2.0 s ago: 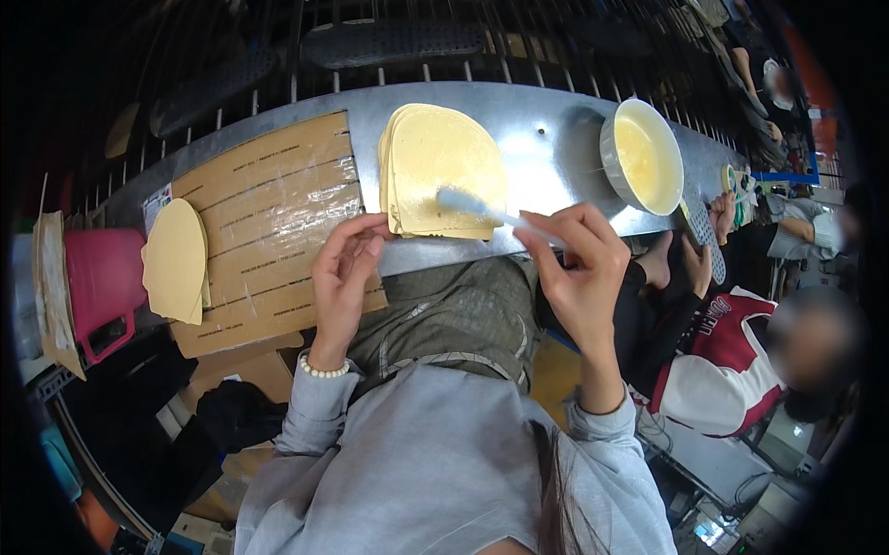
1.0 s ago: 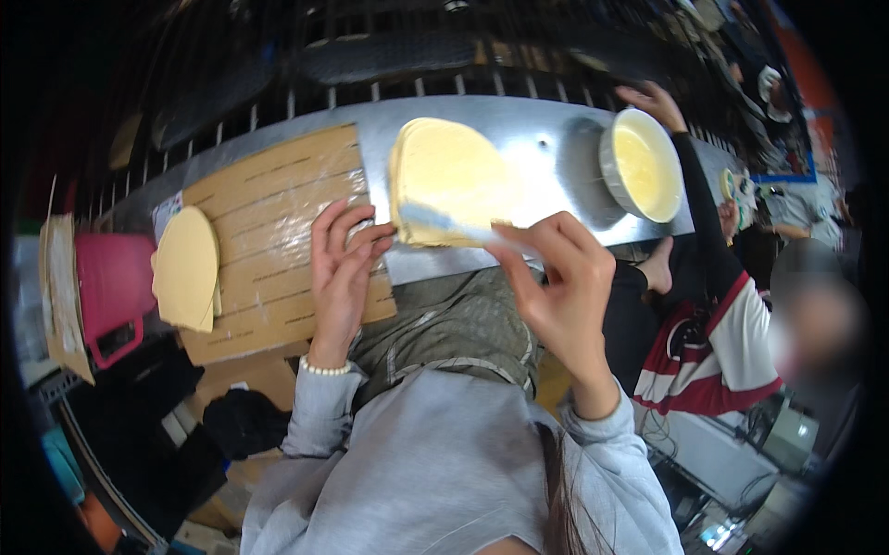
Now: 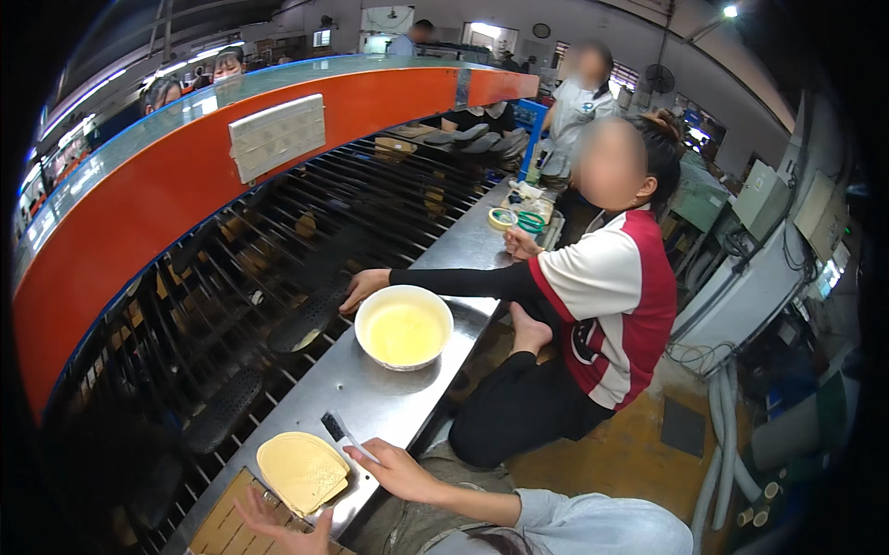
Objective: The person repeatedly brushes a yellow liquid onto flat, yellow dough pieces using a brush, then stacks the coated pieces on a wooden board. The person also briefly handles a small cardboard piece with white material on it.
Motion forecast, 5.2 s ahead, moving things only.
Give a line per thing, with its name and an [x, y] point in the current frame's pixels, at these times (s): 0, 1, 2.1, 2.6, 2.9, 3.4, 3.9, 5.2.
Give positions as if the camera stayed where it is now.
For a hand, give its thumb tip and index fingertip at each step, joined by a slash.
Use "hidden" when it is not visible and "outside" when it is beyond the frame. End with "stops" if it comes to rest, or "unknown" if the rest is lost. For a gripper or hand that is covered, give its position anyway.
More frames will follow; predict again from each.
toothbrush with black bristles: [350, 440] [387, 434] [363, 431] [349, 435] [368, 393] [352, 446] [402, 371] [363, 410]
flat yellow rounded piece: [301, 472] [301, 472] [301, 472] [277, 464] [288, 432] [304, 486] [246, 473] [156, 508]
left hand: [327, 504]/[235, 484] [363, 480]/[279, 493] [365, 472]/[279, 486] [370, 467]/[289, 483] [375, 483]/[271, 493] [359, 510]/[232, 476] [297, 510]/[174, 440] [175, 449]/[133, 393]
right hand: [351, 455]/[345, 446] [370, 466]/[356, 462] [357, 469]/[349, 472] [330, 472]/[325, 476] [340, 440]/[334, 450] [342, 481]/[338, 478] [381, 408]/[374, 411] [367, 430]/[367, 414]

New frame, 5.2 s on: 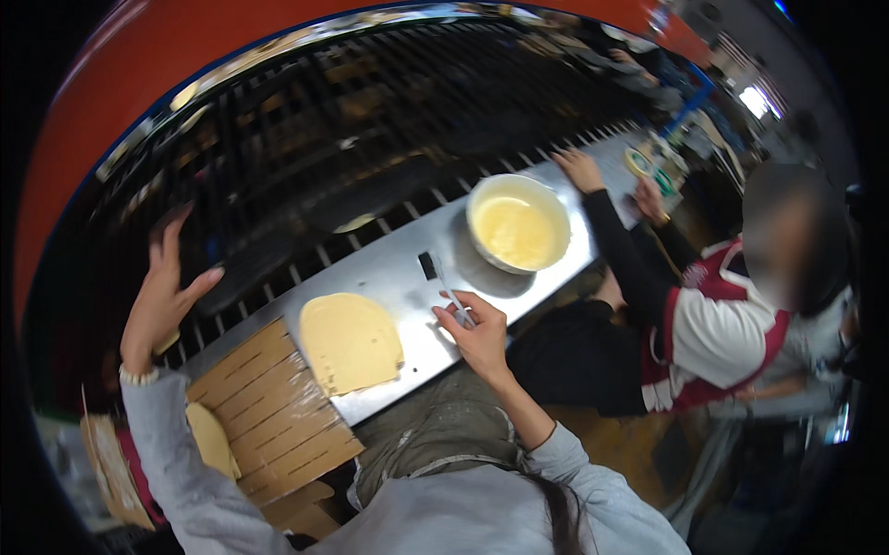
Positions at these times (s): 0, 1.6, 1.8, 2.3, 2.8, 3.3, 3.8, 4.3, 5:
toothbrush with black bristles: [444, 289] [585, 204] [602, 248] [619, 212] [596, 219] [595, 236] [596, 231] [584, 223] [362, 292]
left hand: [215, 275]/[186, 204] [363, 380]/[283, 328] [345, 375]/[285, 325] [341, 365]/[279, 325] [349, 341]/[294, 300] [514, 359]/[521, 289] [515, 352]/[522, 293] [350, 451]/[321, 383] [323, 387]/[323, 380]
right hand: [439, 311]/[446, 295] [608, 222]/[603, 226] [609, 253]/[615, 251] [640, 228]/[635, 237] [605, 233]/[614, 226] [608, 250]/[617, 242] [605, 246]/[613, 241] [606, 238]/[593, 242] [381, 294]/[377, 279]

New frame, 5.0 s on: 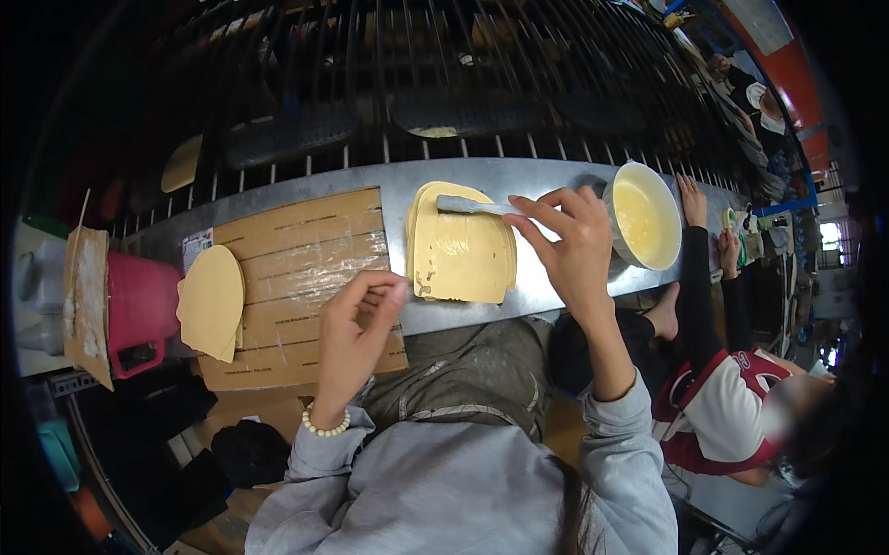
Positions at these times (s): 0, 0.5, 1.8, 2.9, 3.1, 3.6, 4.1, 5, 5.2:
toothbrush with black bristles: [493, 208] [478, 195] [523, 228] [535, 316] [533, 308] [536, 322] [509, 332] [673, 245] [666, 242]
left hand: [398, 289]/[399, 281] [399, 301]/[408, 302] [416, 305]/[415, 299] [420, 295]/[416, 288] [420, 298]/[416, 291] [422, 293]/[418, 285] [423, 296]/[418, 286] [375, 277]/[384, 282] [376, 272]/[385, 277]
right hand: [514, 219]/[518, 203] [503, 197]/[508, 179] [539, 229]/[540, 214] [547, 316]/[554, 298] [544, 318]/[552, 301] [553, 332]/[562, 315] [537, 339]/[541, 326] [682, 263]/[684, 261] [672, 256]/[676, 251]

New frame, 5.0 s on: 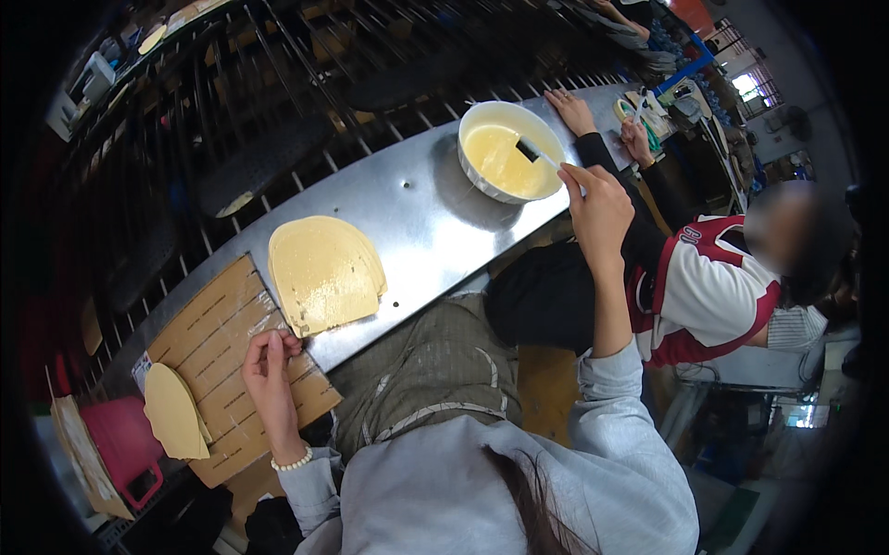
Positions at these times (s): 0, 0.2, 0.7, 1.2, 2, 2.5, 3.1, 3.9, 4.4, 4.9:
toothbrush with black bristles: [547, 161] [546, 160] [584, 134] [614, 179] [593, 152] [344, 270] [381, 307] [465, 257] [431, 254] [428, 235]
flat yellow rounded piece: [325, 275] [325, 275] [325, 275] [325, 275] [325, 275] [325, 275] [325, 275] [325, 275] [325, 275] [341, 258]
left hand: [273, 336]/[285, 335] [273, 330]/[284, 330] [261, 334]/[272, 329] [261, 333]/[272, 330] [276, 340]/[280, 326] [265, 344]/[247, 311] [266, 345]/[244, 308] [376, 336]/[286, 246] [395, 307]/[369, 253] [393, 295]/[365, 259]
right hand: [566, 174]/[568, 170] [559, 170]/[561, 164] [593, 153]/[596, 144] [619, 192]/[629, 188] [588, 181]/[578, 167] [389, 269]/[348, 257] [416, 314]/[386, 305] [420, 301]/[410, 284] [409, 300]/[410, 293] [391, 275]/[402, 266]

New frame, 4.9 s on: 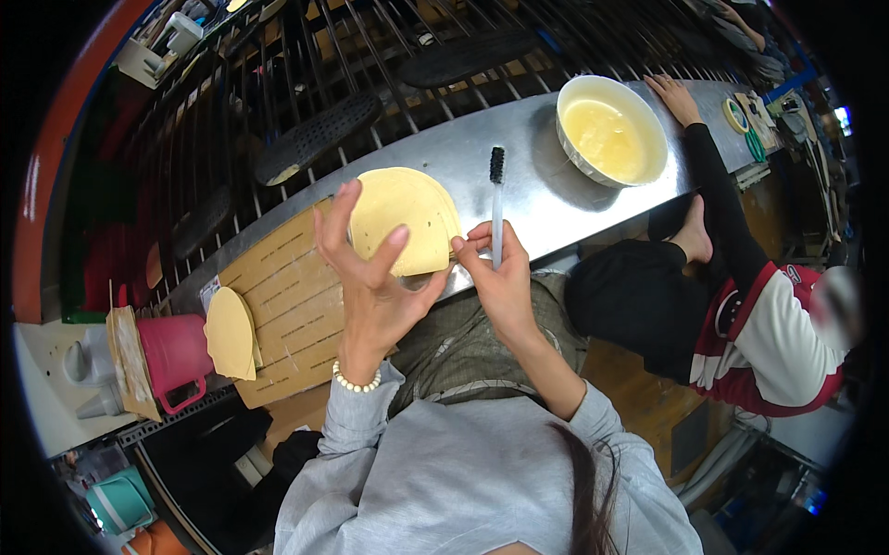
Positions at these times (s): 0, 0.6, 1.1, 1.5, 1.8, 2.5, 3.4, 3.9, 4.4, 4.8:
toothbrush with black bristles: [497, 208] [513, 203] [474, 182] [493, 189] [574, 182] [573, 195] [649, 141] [690, 132] [693, 168] [736, 135]
flat yellow rounded piece: [401, 219] [381, 227] [415, 231] [202, 160] [208, 197] hidden hidden [182, 233] stops
left hand: [448, 264]/[405, 225] [428, 287]/[324, 153] [414, 292]/[382, 168] [226, 180]/[162, 140] [220, 190]/[178, 185] [214, 215]/[210, 203] [123, 296]/[150, 176] [183, 296]/[194, 252] [206, 281]/[210, 249] [235, 278]/[235, 253]
right hand: [453, 242]/[467, 236] [460, 245]/[465, 228] [460, 229]/[445, 211] [476, 232]/[466, 216] [547, 231]/[542, 212] [542, 237]/[537, 221] [661, 150]/[663, 143] [701, 149]/[705, 141] [709, 173]/[712, 174] [753, 161]/[741, 172]

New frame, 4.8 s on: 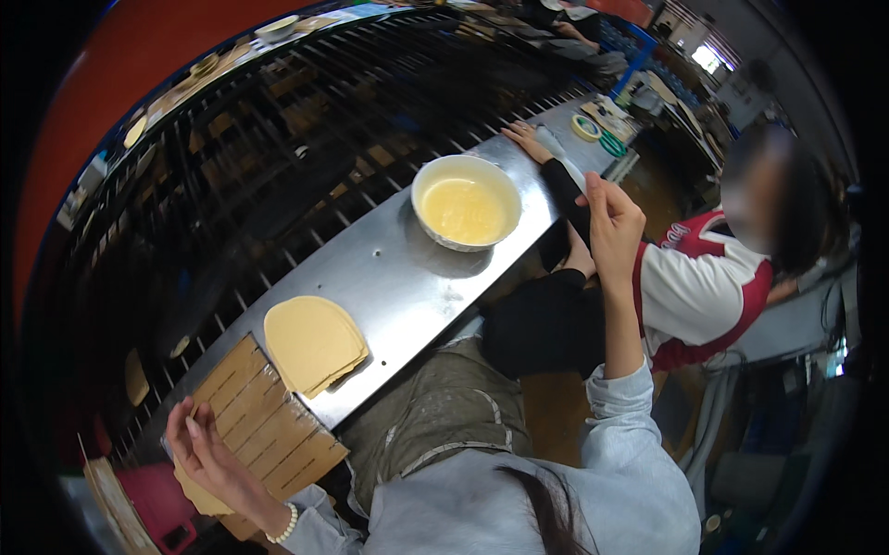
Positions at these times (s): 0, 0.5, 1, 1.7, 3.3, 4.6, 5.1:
toothbrush with black bristles: [567, 162] [320, 335] [319, 355] [287, 285] [370, 329] [317, 337] [409, 355]
left hand: [185, 425]/[178, 403] [278, 417]/[272, 401] [284, 416]/[272, 402] [272, 410]/[266, 393] [281, 411]/[272, 384] [237, 424]/[220, 405] [301, 414]/[203, 361]
right hand: [588, 178]/[583, 192] [342, 325]/[330, 314] [335, 340]/[319, 334] [304, 280]/[301, 271] [392, 326]/[386, 318] [343, 342]/[340, 335] [401, 370]/[399, 346]

